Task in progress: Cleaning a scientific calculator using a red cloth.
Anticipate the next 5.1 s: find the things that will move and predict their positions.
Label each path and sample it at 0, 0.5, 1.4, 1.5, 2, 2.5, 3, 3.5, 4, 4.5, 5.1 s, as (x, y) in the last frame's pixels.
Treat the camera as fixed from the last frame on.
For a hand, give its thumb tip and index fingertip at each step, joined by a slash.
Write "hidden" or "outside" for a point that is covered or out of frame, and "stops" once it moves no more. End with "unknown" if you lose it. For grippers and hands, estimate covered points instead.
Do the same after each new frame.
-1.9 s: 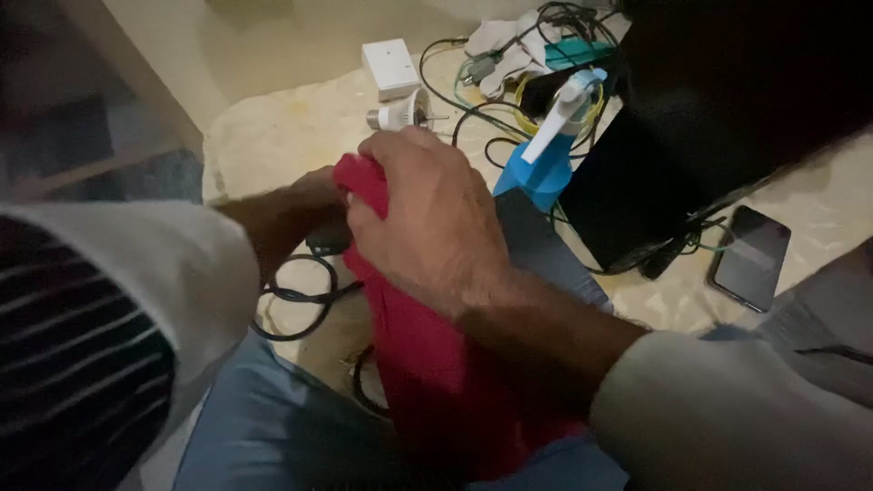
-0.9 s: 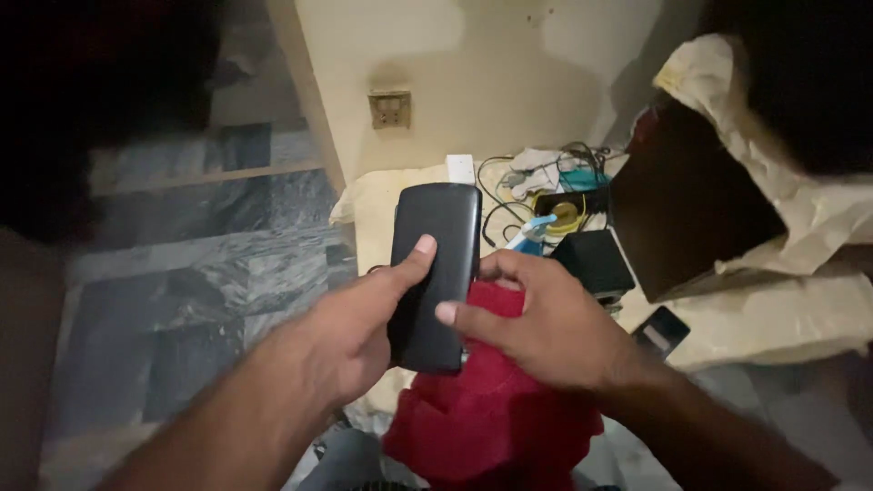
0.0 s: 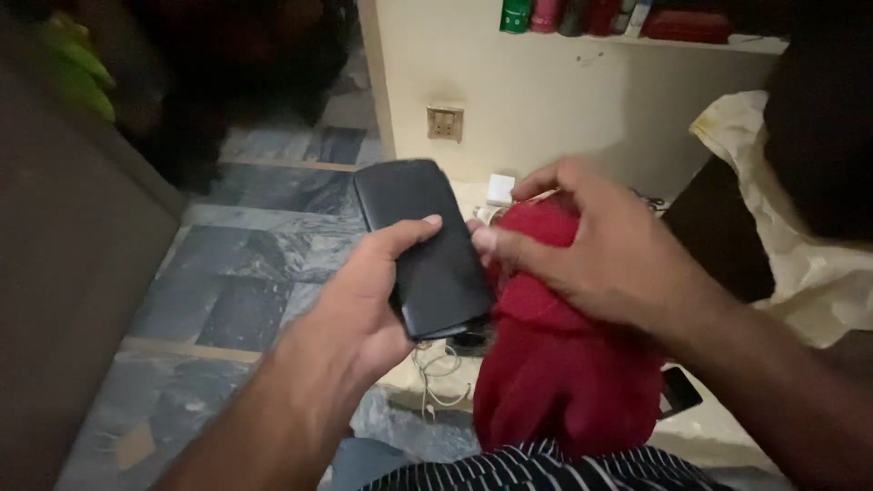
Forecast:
black scientific calculator: (423, 256) (444, 280) (488, 299) (494, 299) (464, 314) (438, 312) (426, 321) (439, 311) (563, 265) (603, 275) (667, 282)
black calculator cover: (424, 247) (454, 258) (509, 234) (519, 235) (512, 242) (490, 221) (496, 231) (508, 238) hidden hidden hidden
red cloth: (562, 348) (572, 379) (631, 371) (646, 374) (615, 348) (526, 316) (524, 312) (554, 334) (700, 298) (758, 275) (796, 208)
left hand: (437, 219)/(466, 226) (397, 178)/(489, 210) (417, 211)/(497, 221) (449, 209)/(503, 221) (424, 239)/(464, 239) (404, 247)/(434, 251) (394, 260)/(427, 271) (411, 246)/(441, 259) (519, 164)/(573, 171) (503, 180)/(612, 158) (565, 152)/(679, 147)
right hand: (487, 250)/(514, 196) (450, 343)/(487, 239) (532, 313)/(527, 246) (546, 306)/(541, 266) (559, 264)/(562, 265) (510, 234)/(507, 236) (498, 278)/(487, 299) (534, 278)/(539, 292) (627, 191)/(622, 162) (755, 316)/(715, 271) (767, 294)/(731, 223)

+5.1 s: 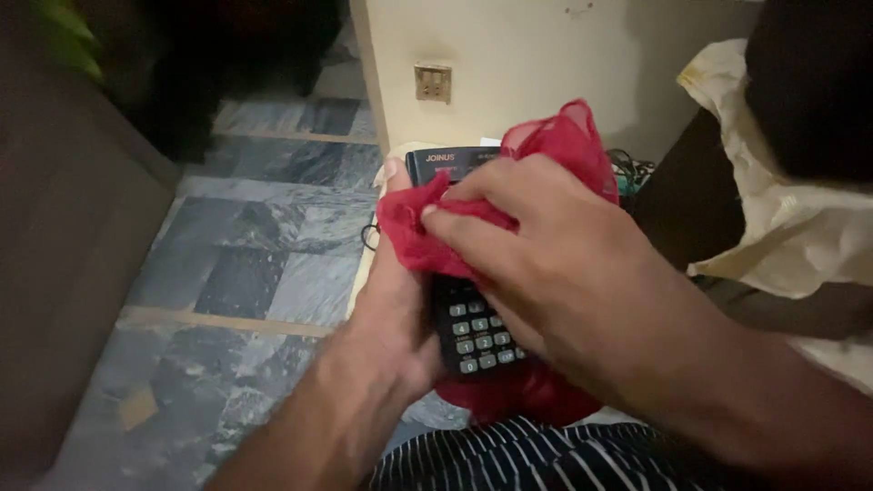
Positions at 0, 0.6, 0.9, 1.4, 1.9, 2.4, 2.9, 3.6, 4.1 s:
black scientific calculator: (471, 280) (477, 255) (472, 265) (475, 289) (476, 286) (466, 300) (462, 307) (464, 294) (468, 302)
red cloth: (494, 218) (535, 200) (514, 197) (506, 220) (541, 223) (513, 234) (502, 246) (539, 242) (513, 226)
left hand: (383, 166)/(497, 179) (388, 162)/(500, 172) (392, 159)/(495, 169) (393, 170)/(492, 173) (390, 188)/(481, 180) (377, 193)/(482, 182) (379, 206)/(467, 191) (362, 211)/(457, 198) (369, 211)/(459, 209)
right hand: (483, 282)/(432, 217) (517, 245)/(485, 186) (492, 254)/(456, 203) (500, 295)/(462, 232) (520, 298)/(492, 231) (516, 301)/(488, 237) (505, 339)/(448, 260) (555, 292)/(503, 245) (533, 255)/(475, 199)

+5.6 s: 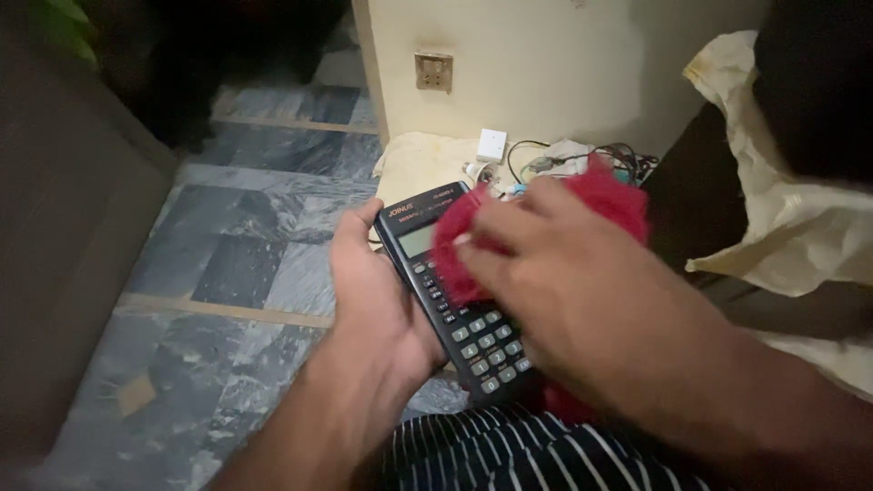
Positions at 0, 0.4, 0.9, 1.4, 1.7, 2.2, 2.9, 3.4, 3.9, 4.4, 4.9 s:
black scientific calculator: (460, 297) (459, 288) (452, 282) (454, 280) (463, 285) (467, 289) (457, 283) (459, 295) (458, 297) (463, 302) (464, 306)
red cloth: (525, 239) (537, 233) (500, 251) (536, 239) (504, 244) (547, 238) (491, 249) (501, 247) (519, 247) (515, 250) (498, 250)
left hand: (378, 195)/(465, 187) (376, 191)/(468, 181) (367, 194)/(460, 175) (357, 202)/(451, 182) (370, 198)/(454, 181) (379, 202)/(471, 191) (374, 201)/(457, 187) (377, 207)/(464, 194) (375, 207)/(462, 200) (381, 202)/(449, 176) (377, 205)/(451, 174)
right hand: (540, 331)/(484, 257) (538, 299)/(498, 248) (515, 374)/(460, 293) (545, 316)/(482, 246) (516, 331)/(472, 254) (548, 316)/(511, 243) (504, 354)/(444, 294) (519, 349)/(466, 279) (543, 357)/(481, 265) (523, 341)/(459, 272) (530, 331)/(459, 263)

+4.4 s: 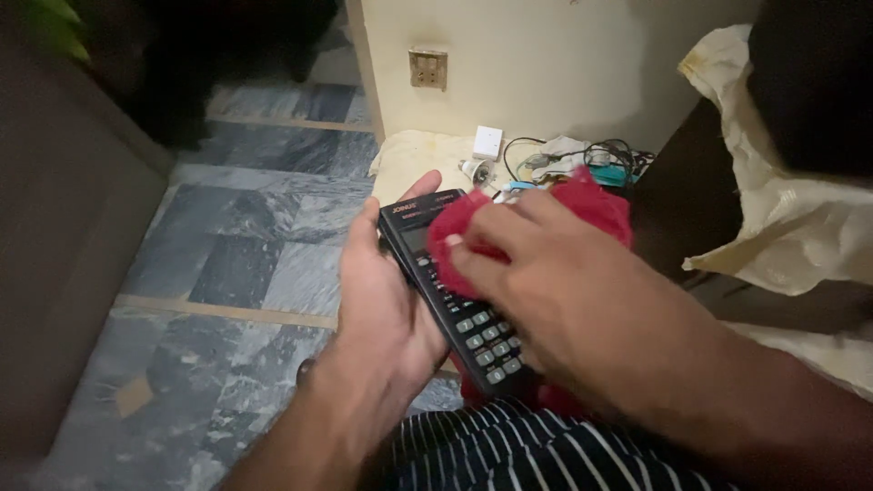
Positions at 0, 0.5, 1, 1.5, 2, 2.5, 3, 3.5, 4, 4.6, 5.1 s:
black scientific calculator: (461, 299) (462, 303) (451, 303) (453, 298) (448, 300) (456, 284) (448, 276) (448, 281) (455, 286) (450, 308) (460, 311)
red cloth: (511, 245) (495, 246) (485, 260) (492, 267) (489, 296) (495, 296) (488, 334) (499, 350) (512, 352) (525, 345) (525, 344)
left hand: (377, 198)/(445, 172) (373, 202)/(447, 170) (374, 203)/(445, 185) (379, 204)/(443, 163) (395, 201)/(443, 154) (378, 178)/(433, 180) (332, 183)/(418, 195) (342, 170)/(435, 193) (383, 162)/(460, 187) (388, 210)/(456, 239) (435, 219)/(468, 264)
right hand: (521, 337)/(456, 269) (528, 327)/(455, 259) (509, 349)/(440, 284) (507, 313)/(465, 278) (497, 317)/(468, 286) (505, 305)/(484, 288) (505, 300)/(457, 276) (511, 299)/(454, 283) (525, 289)/(451, 250) (524, 293)/(442, 258) (498, 288)/(442, 253)

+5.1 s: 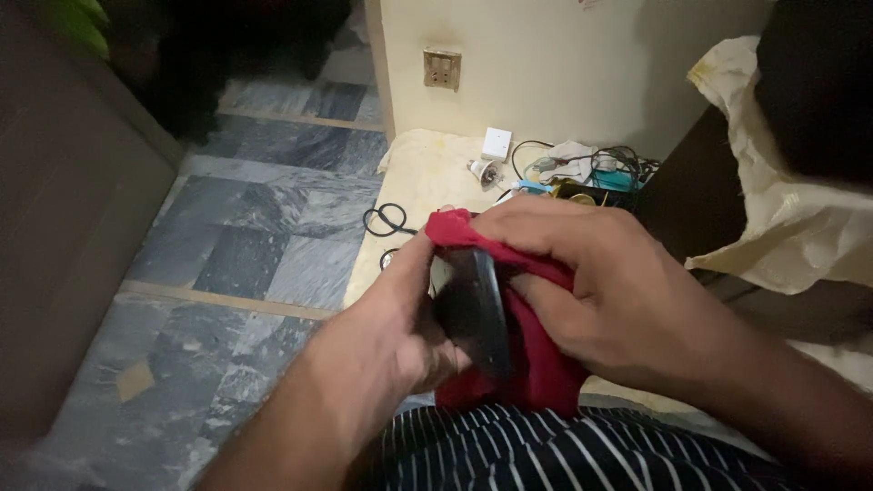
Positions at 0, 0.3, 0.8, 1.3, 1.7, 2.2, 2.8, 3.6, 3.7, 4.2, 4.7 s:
black scientific calculator: (467, 306) (448, 291) (445, 295) (444, 278) (450, 274) (455, 272) (455, 268) (464, 303) (464, 309) (463, 289) (460, 274)
red cloth: (532, 334) (529, 335) (536, 331) (544, 319) (558, 326) (563, 325) (566, 324) (579, 328) (578, 328) (525, 317) (532, 304)
left hand: (446, 214)/(476, 259) (419, 206)/(454, 242) (390, 224)/(431, 261) (364, 220)/(387, 249) (353, 223)/(384, 239) (358, 249)/(399, 250) (356, 254)/(405, 251) (375, 226)/(479, 245) (387, 233)/(486, 255) (409, 243)/(492, 221) (403, 240)/(473, 208)
right hand: (508, 279)/(455, 243) (494, 279)/(456, 265) (500, 244)/(479, 250) (516, 236)/(493, 241) (529, 236)/(510, 246) (548, 241)/(532, 249) (552, 240)/(534, 250) (550, 244)/(545, 241) (543, 238)/(533, 228) (522, 278)/(498, 241) (525, 274)/(485, 217)

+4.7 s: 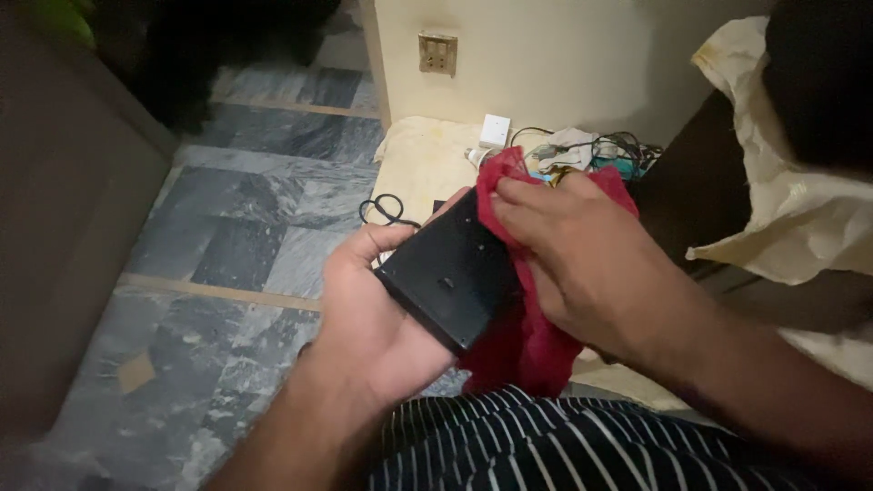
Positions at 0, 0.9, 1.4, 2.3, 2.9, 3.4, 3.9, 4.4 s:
black scientific calculator: (461, 263) (453, 254) (452, 250) (459, 246) (455, 259) (460, 246) (460, 272) (452, 268)
red cloth: (535, 293) (523, 263) (520, 242) (535, 256) (520, 246) (498, 250) (553, 250) (498, 240)
left hand: (402, 229)/(474, 195) (389, 225)/(455, 203) (389, 220)/(452, 195) (393, 219)/(458, 189) (400, 230)/(463, 212) (396, 222)/(448, 204) (397, 251)/(481, 196) (389, 228)/(457, 211)
right hand: (528, 263)/(487, 205) (509, 274)/(459, 227) (510, 288)/(433, 227) (513, 247)/(468, 189) (506, 257)/(457, 203) (495, 299)/(424, 254) (529, 231)/(491, 190) (497, 307)/(418, 250)

